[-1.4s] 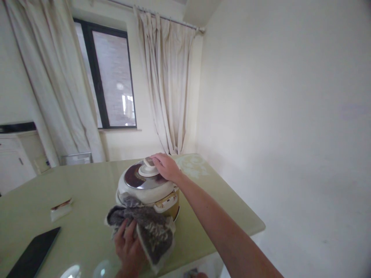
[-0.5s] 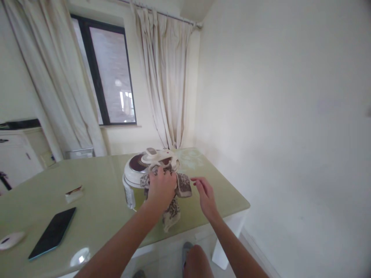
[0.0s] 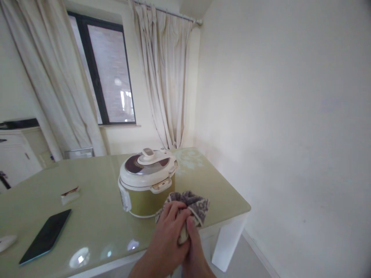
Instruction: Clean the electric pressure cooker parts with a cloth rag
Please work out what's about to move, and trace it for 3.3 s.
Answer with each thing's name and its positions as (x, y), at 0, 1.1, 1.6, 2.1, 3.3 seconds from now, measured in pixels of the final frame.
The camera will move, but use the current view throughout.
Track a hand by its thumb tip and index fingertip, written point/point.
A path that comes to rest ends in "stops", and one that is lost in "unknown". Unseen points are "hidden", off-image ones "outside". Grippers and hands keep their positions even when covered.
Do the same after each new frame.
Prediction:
patterned gray and cream cloth rag: (185, 208) hidden (180, 185) (174, 158) (167, 153)
left hand: (180, 227)/(186, 209) (148, 160)/(148, 150) (147, 160)/(148, 150) stops

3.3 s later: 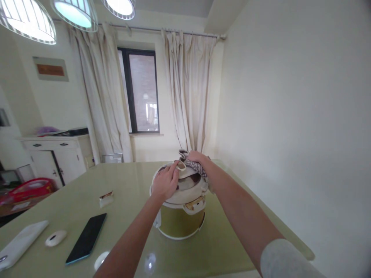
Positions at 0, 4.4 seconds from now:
patterned gray and cream cloth rag: (194, 165) (160, 192)
left hand: (176, 170)/(178, 162) (168, 191)/(163, 182)
right hand: (183, 159)/(185, 156) (171, 155)/(169, 162)

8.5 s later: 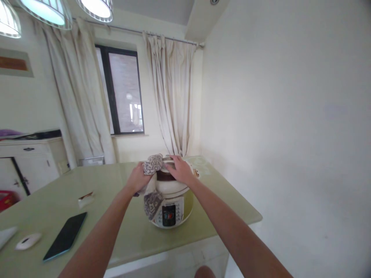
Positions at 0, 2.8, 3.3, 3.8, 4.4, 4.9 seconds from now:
patterned gray and cream cloth rag: (152, 183) hidden (150, 217) (153, 210) (157, 178) (152, 182)
right hand: (166, 165)/(169, 156) (170, 164)/(170, 156) (171, 164)/(170, 156) (172, 164)/(170, 155) (176, 162)/(170, 157) (177, 162)/(170, 157)

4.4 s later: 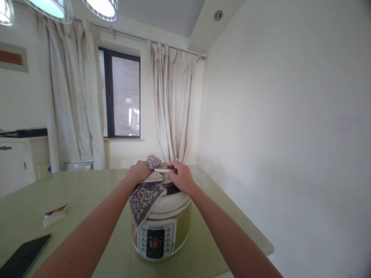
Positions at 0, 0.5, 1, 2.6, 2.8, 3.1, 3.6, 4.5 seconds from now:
patterned gray and cream cloth rag: (147, 190) (141, 196) (132, 204) (133, 200) (134, 203) (137, 212) (134, 202) (133, 207)
white and gold electric pressure cooker: (162, 213) (161, 212) (157, 219) stops
right hand: (171, 172)/(165, 166) (172, 172)/(165, 166) (166, 168)/(160, 168) (154, 165)/(160, 170) (155, 164)/(160, 170) (158, 162)/(162, 169) (160, 162)/(164, 168) (157, 164)/(160, 165)

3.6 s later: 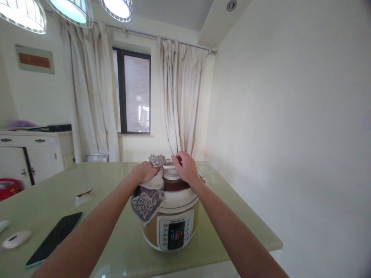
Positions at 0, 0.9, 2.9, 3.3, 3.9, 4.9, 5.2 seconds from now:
patterned gray and cream cloth rag: (149, 191) (148, 195) hidden (155, 199) (152, 182) (158, 182) (155, 173)
left hand: (160, 165)/(155, 165) (153, 171)/(152, 167) unknown
right hand: (173, 156)/(175, 161) (169, 158)/(172, 159) (167, 158)/(171, 165) (173, 152)/(170, 161) (166, 158)/(171, 167) (168, 157)/(173, 167) (164, 159)/(169, 167)

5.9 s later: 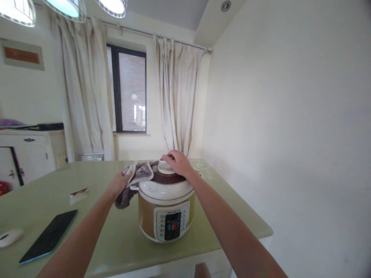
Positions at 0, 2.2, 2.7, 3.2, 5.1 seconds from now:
patterned gray and cream cloth rag: (132, 180) (139, 191) (142, 188) (145, 185) (134, 175)
left hand: (135, 170)/(136, 173) (137, 181)/(135, 173) unknown
right hand: (161, 156)/(165, 160) (161, 155)/(165, 162) (168, 148)/(166, 158) (167, 150)/(165, 158) (162, 154)/(165, 161)

